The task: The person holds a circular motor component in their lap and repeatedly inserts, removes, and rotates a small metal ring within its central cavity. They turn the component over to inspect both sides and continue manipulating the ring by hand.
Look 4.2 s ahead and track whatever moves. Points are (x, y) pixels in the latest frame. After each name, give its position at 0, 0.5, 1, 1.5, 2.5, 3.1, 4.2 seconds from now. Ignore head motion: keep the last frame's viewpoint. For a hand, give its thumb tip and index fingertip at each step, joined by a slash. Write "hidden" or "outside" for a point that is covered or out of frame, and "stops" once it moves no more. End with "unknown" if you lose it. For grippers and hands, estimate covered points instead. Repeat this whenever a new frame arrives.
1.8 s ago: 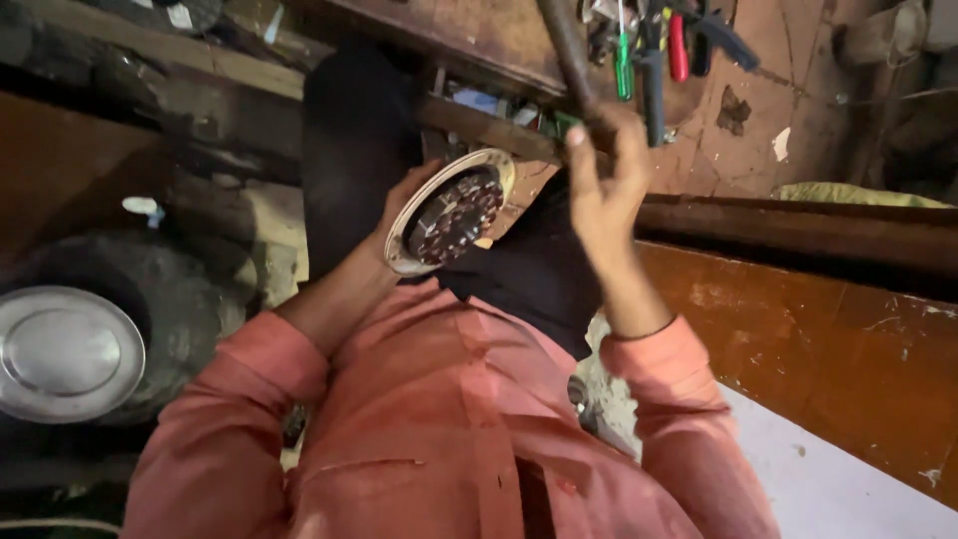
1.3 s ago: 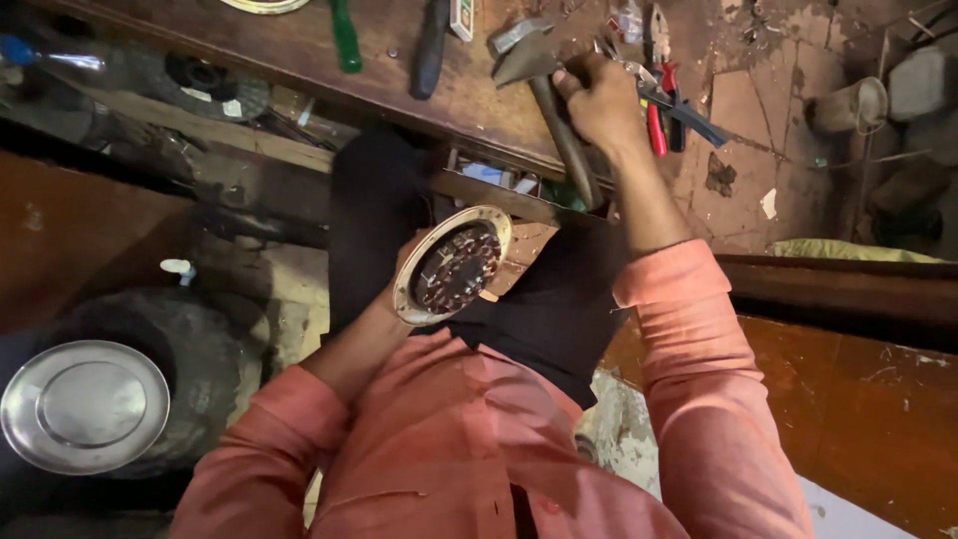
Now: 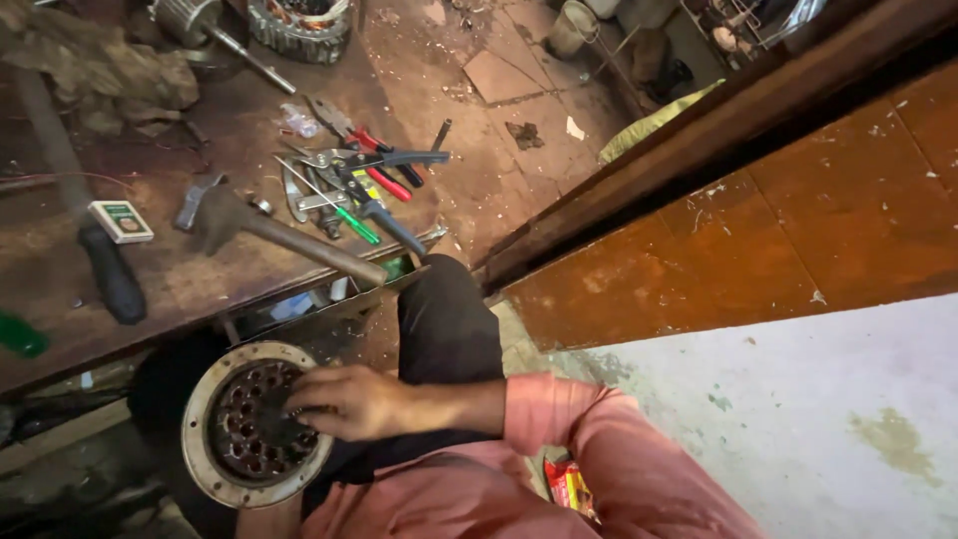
round motor housing with copper windings: (259, 424) (269, 427) hidden hidden hidden (290, 389) (273, 412)
small metal bearing ring: (262, 207) (262, 207) (262, 207) (282, 270) (321, 391) (298, 410) (306, 411)
right hand: (306, 423)/(286, 407) (312, 431)/(287, 416) (314, 373)/(289, 349) (296, 189)/(301, 185) (332, 398)/(318, 363) (314, 414)/(302, 383) (309, 433)/(300, 395)

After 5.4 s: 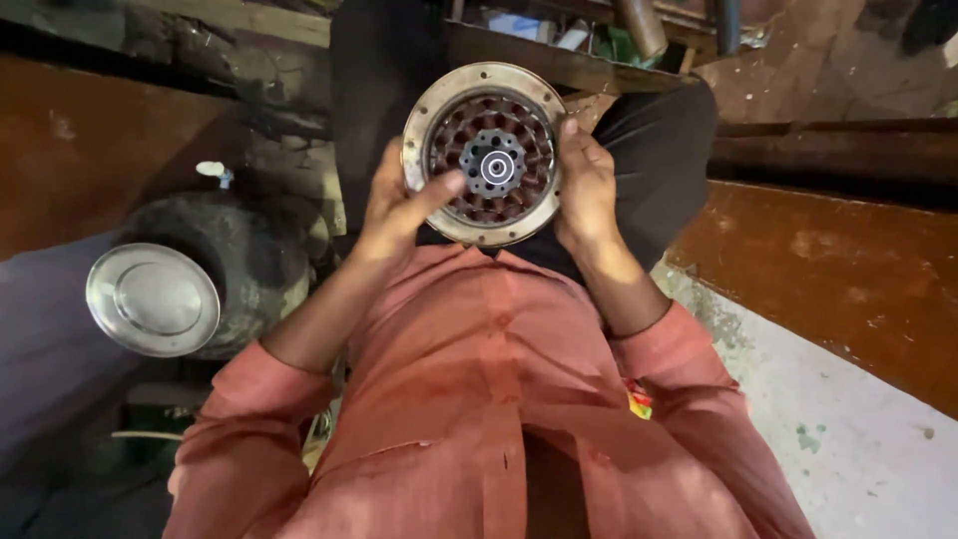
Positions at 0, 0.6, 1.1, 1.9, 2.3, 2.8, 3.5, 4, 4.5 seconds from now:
round motor housing with copper windings: (486, 154) (510, 167) (515, 169) (516, 167) (512, 163) (510, 162) (506, 169) stops
small metal bearing ring: (497, 168) (519, 199) (520, 203) (520, 199) (515, 190) (516, 195) (510, 209) (506, 213) (506, 200)
left hand: (452, 174)/(439, 132) (507, 196)/(465, 147) (506, 203)/(466, 145) (506, 203)/(469, 145) (503, 194)/(469, 141) (500, 198)/(463, 139) (488, 191)/(450, 137) (479, 192)/(446, 142) (507, 261)/(480, 133)
right hand: (569, 123)/(541, 133) (537, 198)/(566, 145) (537, 204)/(571, 150) (536, 201)/(570, 154) (531, 195)/(562, 159) (537, 196)/(563, 153) (530, 201)/(565, 151) (558, 186)/(564, 157) (595, 156)/(561, 161)

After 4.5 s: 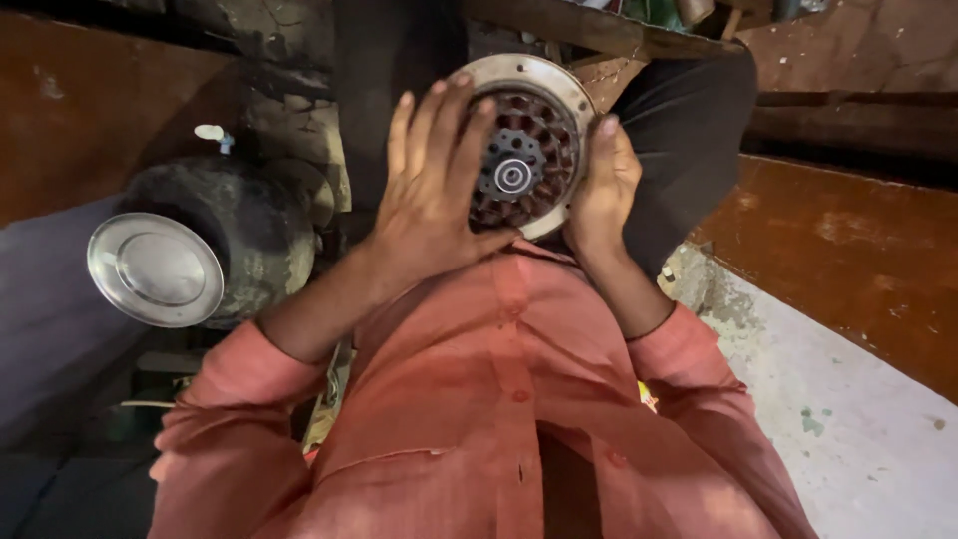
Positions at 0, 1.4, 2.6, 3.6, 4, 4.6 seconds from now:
round motor housing with copper windings: (512, 148) (506, 151) (510, 144) (516, 147) (510, 141) (503, 57)
small metal bearing ring: (512, 177) (495, 181) (521, 171) (524, 180) (520, 173) (519, 83)
left hand: (512, 242)/(482, 104) (521, 238)/(513, 101) (506, 179)/(455, 98) (509, 180)/(460, 119) (503, 174)/(449, 106) (416, 43)/(441, 25)
right hand: (610, 127)/(572, 132) (597, 125)/(567, 152) (541, 182)/(572, 112) (540, 175)/(576, 127) (539, 171)/(575, 107) (563, 72)/(583, 19)

